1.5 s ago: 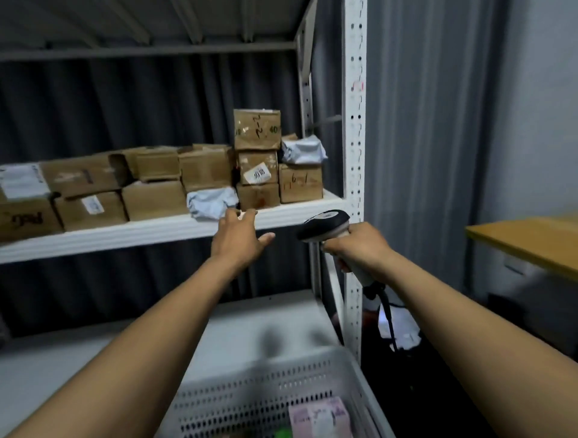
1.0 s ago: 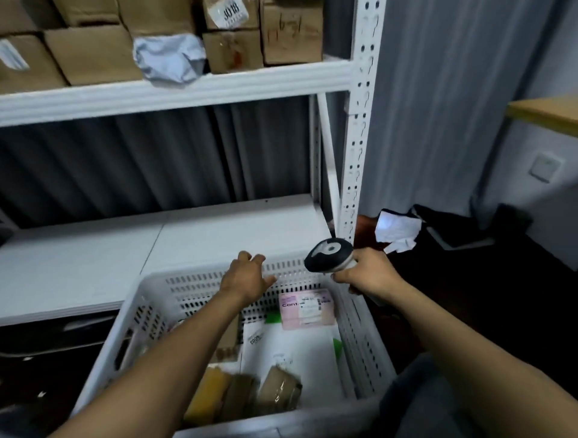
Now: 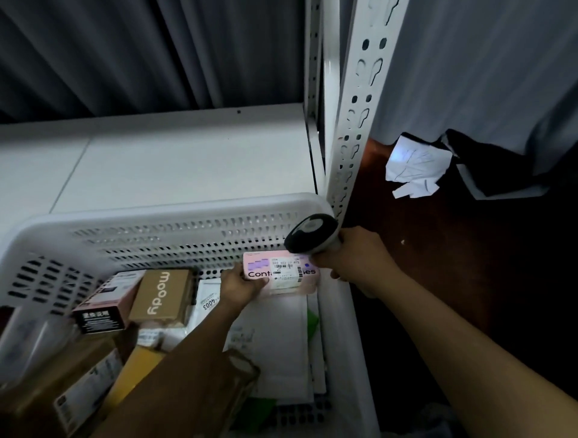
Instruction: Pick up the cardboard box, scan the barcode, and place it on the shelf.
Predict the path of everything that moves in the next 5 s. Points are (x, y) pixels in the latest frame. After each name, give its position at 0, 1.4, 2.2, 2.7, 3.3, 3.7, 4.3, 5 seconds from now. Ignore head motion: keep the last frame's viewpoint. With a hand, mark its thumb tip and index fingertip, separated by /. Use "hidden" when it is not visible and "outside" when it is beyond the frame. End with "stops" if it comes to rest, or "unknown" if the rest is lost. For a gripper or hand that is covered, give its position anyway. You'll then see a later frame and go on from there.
black and grey barcode scanner: (314, 235) (216, 264) (186, 360) (218, 343) (210, 326) (118, 378) hidden hidden
pink box with purple print: (281, 273) (112, 394) outside outside outside hidden hidden hidden
left hand: (271, 281)/(254, 273) (36, 411)/(79, 310) outside (21, 401)/outside (11, 401)/outside outside unknown
right hand: (311, 257)/(321, 252) (193, 309)/(213, 286) (178, 401)/(186, 419) (206, 384)/(223, 409) (195, 374)/(211, 379) (74, 425)/(54, 375) unknown

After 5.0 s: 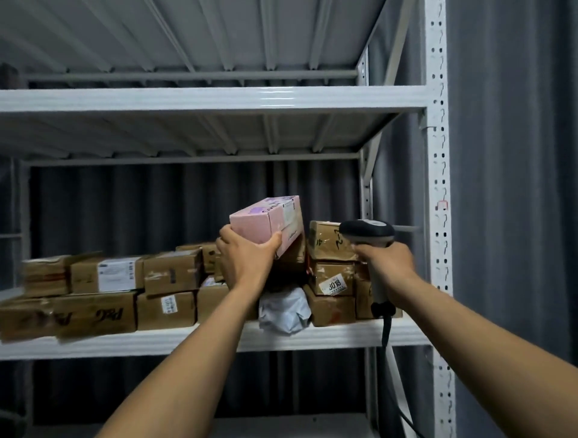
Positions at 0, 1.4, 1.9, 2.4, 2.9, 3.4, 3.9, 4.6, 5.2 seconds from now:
black and grey barcode scanner: (368, 234) (369, 239) (363, 251) (396, 392) outside outside outside outside outside
pink box with purple print: (269, 224) (295, 239) stops
left hand: (279, 230)/(234, 229) (297, 249)/(276, 216) (292, 254)/(276, 218) (315, 386)/(294, 358) outside outside outside outside outside
right hand: (348, 244)/(355, 255) (352, 249)/(360, 253) (352, 265)/(355, 273) (390, 419)/(395, 415) outside outside outside outside outside

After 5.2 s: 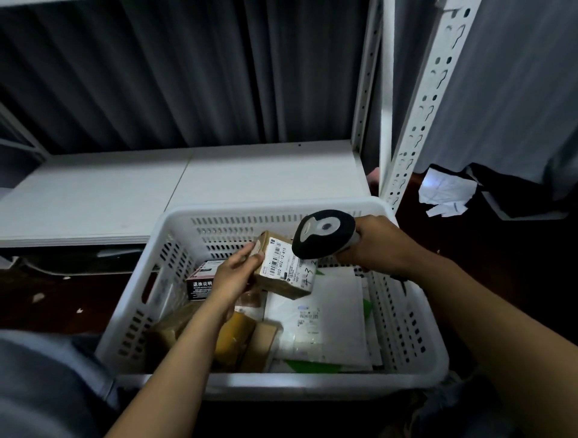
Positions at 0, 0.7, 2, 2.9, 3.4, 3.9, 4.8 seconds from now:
black and grey barcode scanner: (326, 235) (335, 229) outside outside outside outside (262, 243)
small taped cardboard box: (284, 266) (280, 260) outside outside outside outside outside
left hand: (262, 254)/(254, 241) (261, 247)/(254, 237) outside outside outside outside (203, 280)/(194, 256)
right hand: (336, 256)/(336, 248) (342, 251)/(345, 241) outside outside outside outside (261, 262)/(273, 268)

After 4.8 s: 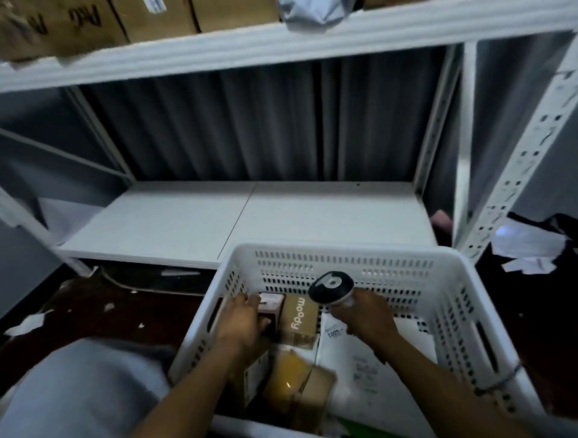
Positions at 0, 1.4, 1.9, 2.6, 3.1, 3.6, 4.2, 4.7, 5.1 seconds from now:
black and grey barcode scanner: (333, 289) (374, 271) (373, 290) (380, 280) (378, 277) (354, 267) outside outside outside
pink and black box: (269, 311) (323, 269) (305, 288) (275, 306) (280, 304) (290, 278) (89, 38) outside outside
left hand: (268, 318)/(259, 291) (330, 321)/(284, 270) (310, 327)/(296, 299) (278, 336)/(247, 289) (280, 333)/(247, 290) (259, 284)/(264, 280) outside/(48, 3) outside outside
right hand: (332, 309)/(343, 317) (351, 294)/(353, 278) (352, 311)/(341, 293) (364, 301)/(369, 314) (362, 298)/(367, 312) (329, 294)/(329, 276) outside outside outside

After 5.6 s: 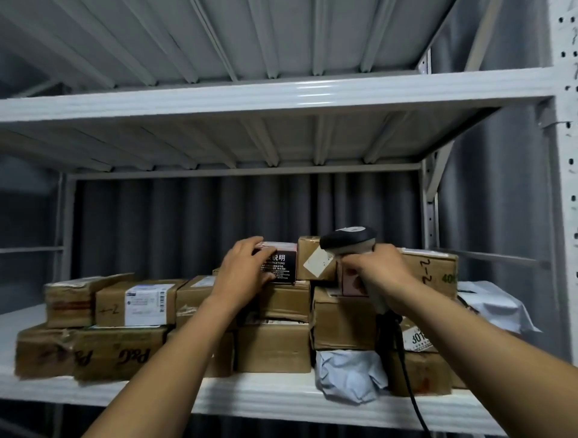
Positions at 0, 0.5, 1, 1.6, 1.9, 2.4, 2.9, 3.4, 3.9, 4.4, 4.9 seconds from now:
black and grey barcode scanner: (350, 241) (334, 251) (352, 276) outside outside outside outside outside outside outside outside
left hand: (271, 273)/(271, 242) (287, 279)/(281, 254) (297, 306)/(290, 274) outside outside outside outside outside outside unknown
right hand: (339, 258)/(346, 265) (322, 267)/(330, 274) (340, 297)/(350, 301) outside outside outside outside outside outside unknown

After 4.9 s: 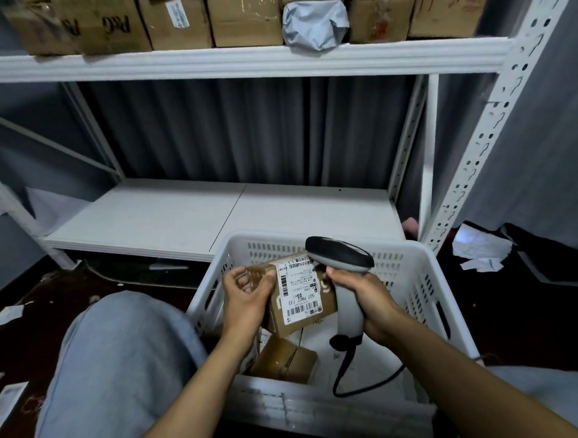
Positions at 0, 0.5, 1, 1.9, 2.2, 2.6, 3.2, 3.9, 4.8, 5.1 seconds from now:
black and grey barcode scanner: (341, 258) (345, 255) (351, 265) (339, 268) (324, 216) (230, 100) outside outside outside outside
brown moody cardboard box: (298, 293) (279, 274) (263, 274) (272, 269) (250, 238) (125, 141) outside outside outside outside
left hand: (273, 274)/(251, 267) (270, 289)/(236, 254) (256, 285)/(227, 259) (258, 276)/(236, 268) (226, 238)/(224, 228) (159, 160)/(97, 135) outside outside outside outside
right hand: (326, 272)/(318, 268) (331, 271)/(334, 274) (346, 286)/(354, 293) (326, 290)/(327, 282) (298, 231)/(305, 218) (197, 122)/(220, 111) outside outside outside outside

